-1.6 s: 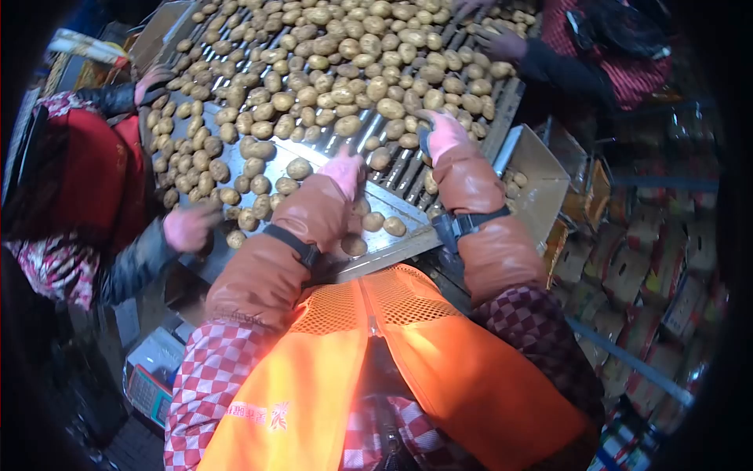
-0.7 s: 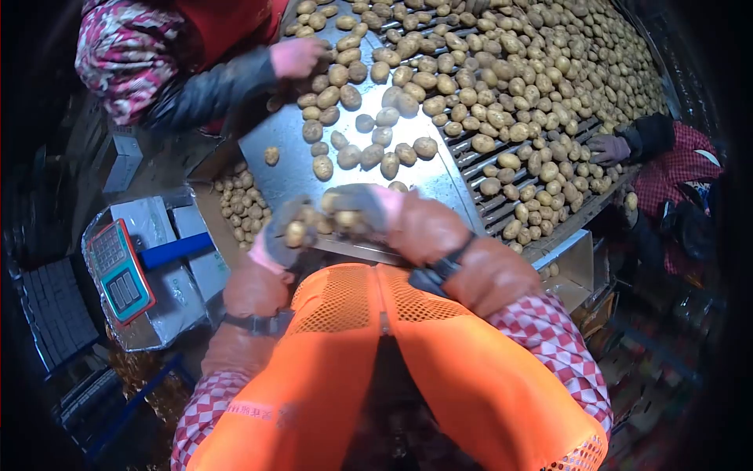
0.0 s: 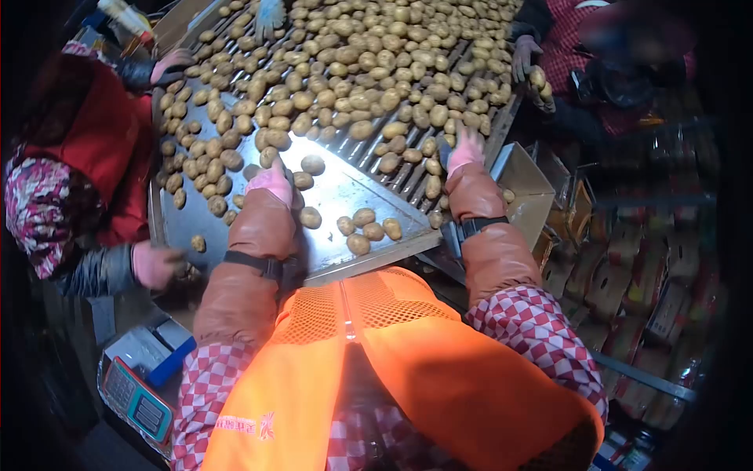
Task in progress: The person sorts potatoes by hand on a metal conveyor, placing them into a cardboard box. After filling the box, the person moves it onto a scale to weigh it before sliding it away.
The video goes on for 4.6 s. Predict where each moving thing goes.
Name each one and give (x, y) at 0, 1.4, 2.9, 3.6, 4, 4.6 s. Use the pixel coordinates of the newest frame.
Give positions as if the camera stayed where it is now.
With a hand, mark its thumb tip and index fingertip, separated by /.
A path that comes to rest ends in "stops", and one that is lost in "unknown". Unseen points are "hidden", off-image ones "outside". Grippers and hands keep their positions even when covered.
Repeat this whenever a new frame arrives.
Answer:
handful of potatoes: hidden hidden (385, 170) (365, 155) (379, 156) hidden
yellow potato: hidden hidden hidden hidden (290, 123) (308, 210)
left hand: (284, 174)/(280, 169) (354, 210)/(358, 188) (322, 130)/(319, 129) (292, 122)/(280, 111) (271, 116)/(293, 108) (305, 189)/(316, 181)
right hand: (436, 141)/(451, 126) (415, 124)/(406, 123) (370, 154)/(356, 162) (360, 134)/(340, 135) (374, 130)/(358, 127) (308, 190)/(298, 205)

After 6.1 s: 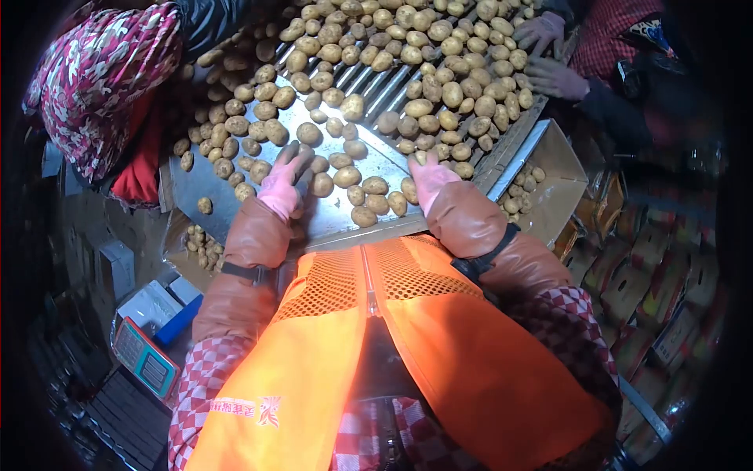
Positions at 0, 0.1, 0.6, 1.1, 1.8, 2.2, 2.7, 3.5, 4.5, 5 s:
yellow potato: hidden hidden hidden (428, 173) (204, 232) hidden hidden hidden hidden hidden
left hand: (312, 176)/(313, 151) (305, 185)/(304, 161) (327, 160)/(333, 137) (375, 203)/(383, 171) (210, 218)/(225, 201) (214, 242)/(211, 234) (351, 118)/(335, 86) (340, 156)/(334, 125) (390, 132)/(398, 102) (344, 128)/(338, 99)
right hand: (426, 182)/(413, 162) (424, 182)/(412, 164) (422, 191)/(408, 175) (417, 188)/(423, 159) (226, 260)/(196, 249) (369, 95)/(371, 83) (415, 160)/(410, 136) (328, 97)/(309, 67) (462, 118)/(451, 117) (505, 90)/(488, 87)

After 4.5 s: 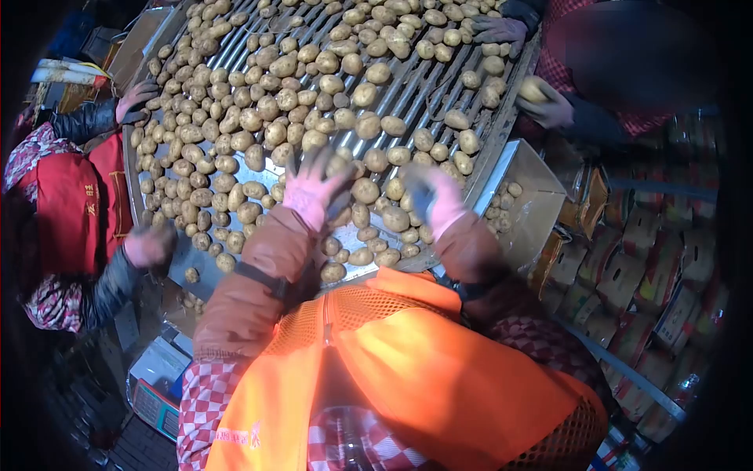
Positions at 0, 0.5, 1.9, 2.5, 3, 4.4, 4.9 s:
left hand: (347, 195)/(351, 164) (301, 200)/(290, 171) (188, 319)/(184, 309) (250, 176)/(244, 165) (336, 129)/(326, 94) (255, 235)/(230, 214) (250, 234)/(227, 216)
right hand: (418, 169)/(408, 167) (461, 132)/(444, 128) (310, 213)/(304, 214) (329, 203)/(322, 191) (351, 171)/(345, 163) (225, 88)/(219, 81) (210, 117)/(206, 102)

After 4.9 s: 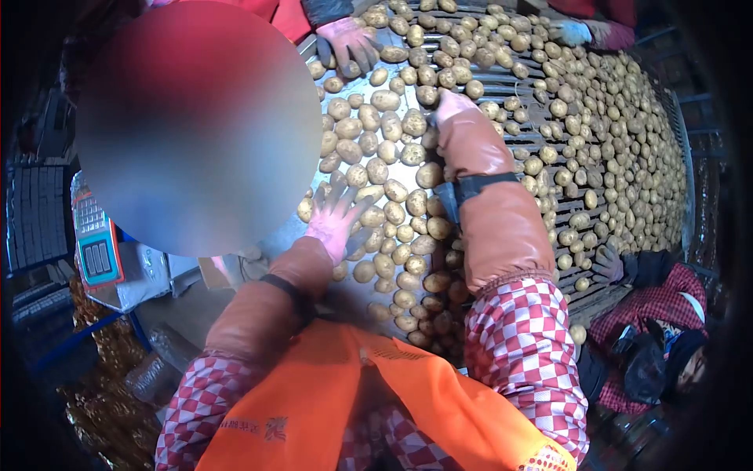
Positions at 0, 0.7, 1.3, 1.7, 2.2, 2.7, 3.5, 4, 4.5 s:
handful of potatoes: hidden (409, 229) (345, 260) (310, 276) (331, 293) (252, 307) (244, 297) hidden hidden
left hand: (367, 231)/(369, 199) (354, 235)/(363, 200) (184, 259)/(195, 256) (203, 253)/(201, 242) (235, 180)/(229, 162) (257, 260)/(259, 252) (223, 257)/(226, 249) (243, 220)/(244, 209) (243, 226)/(248, 215)
right hand: (437, 108)/(444, 92) (396, 217)/(405, 182) (275, 262)/(261, 276) (314, 252)/(301, 237) (324, 280)/(327, 266) (248, 296)/(245, 289) (254, 276)/(239, 281) (343, 267)/(322, 229) (323, 258)/(308, 236)

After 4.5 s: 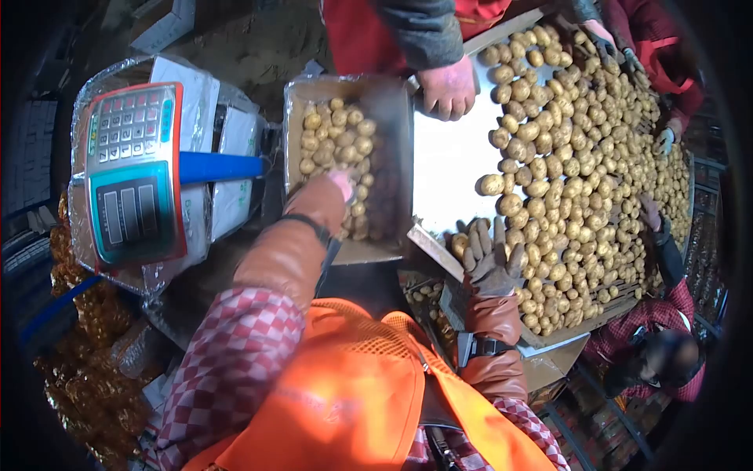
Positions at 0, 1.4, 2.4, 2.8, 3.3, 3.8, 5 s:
left hand: (350, 186)/(354, 173) (352, 222)/(359, 199) (395, 180)/(403, 159) (357, 158)/(364, 135) (349, 148)/(354, 128) (353, 156)/(357, 135) (377, 218)/(378, 215)
right hand: (524, 245)/(496, 219) (515, 239)/(488, 215) (515, 235)/(485, 215) (507, 234)/(488, 215) (507, 237)/(488, 218) (509, 240)/(484, 219) (506, 234)/(486, 214)

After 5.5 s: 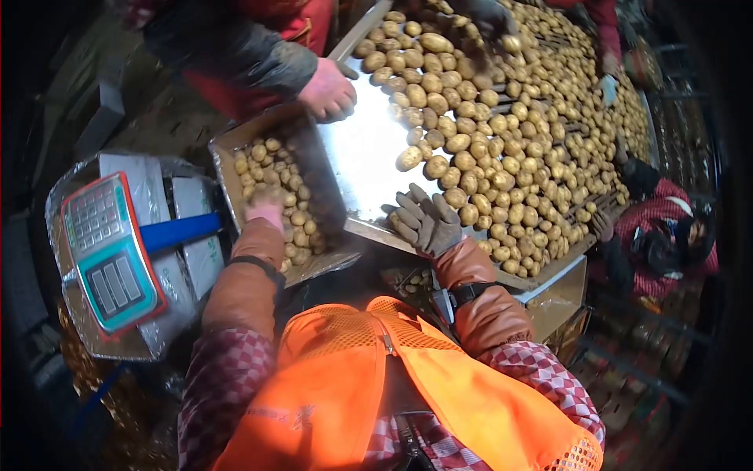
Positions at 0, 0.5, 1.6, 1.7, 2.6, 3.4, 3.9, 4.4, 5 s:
clear plastic box liner: (224, 188) (224, 188) hidden hidden hidden (234, 210) (215, 231) (234, 206) (268, 214)
left hand: (279, 220)/(279, 194) (310, 236)/(308, 222) (527, 207)/(529, 190) (535, 167)/(538, 154) (361, 134)/(351, 120) (267, 253)/(254, 244) (267, 278)/(270, 249) (270, 252)/(285, 249) (273, 284)/(281, 292)
right hand: (439, 194)/(415, 188) (439, 199)/(417, 189) (528, 257)/(537, 243) (529, 258)/(539, 243) (530, 256)/(539, 244) (387, 284)/(385, 261) (317, 255)/(316, 242) (269, 269)/(248, 258) (436, 207)/(430, 192)

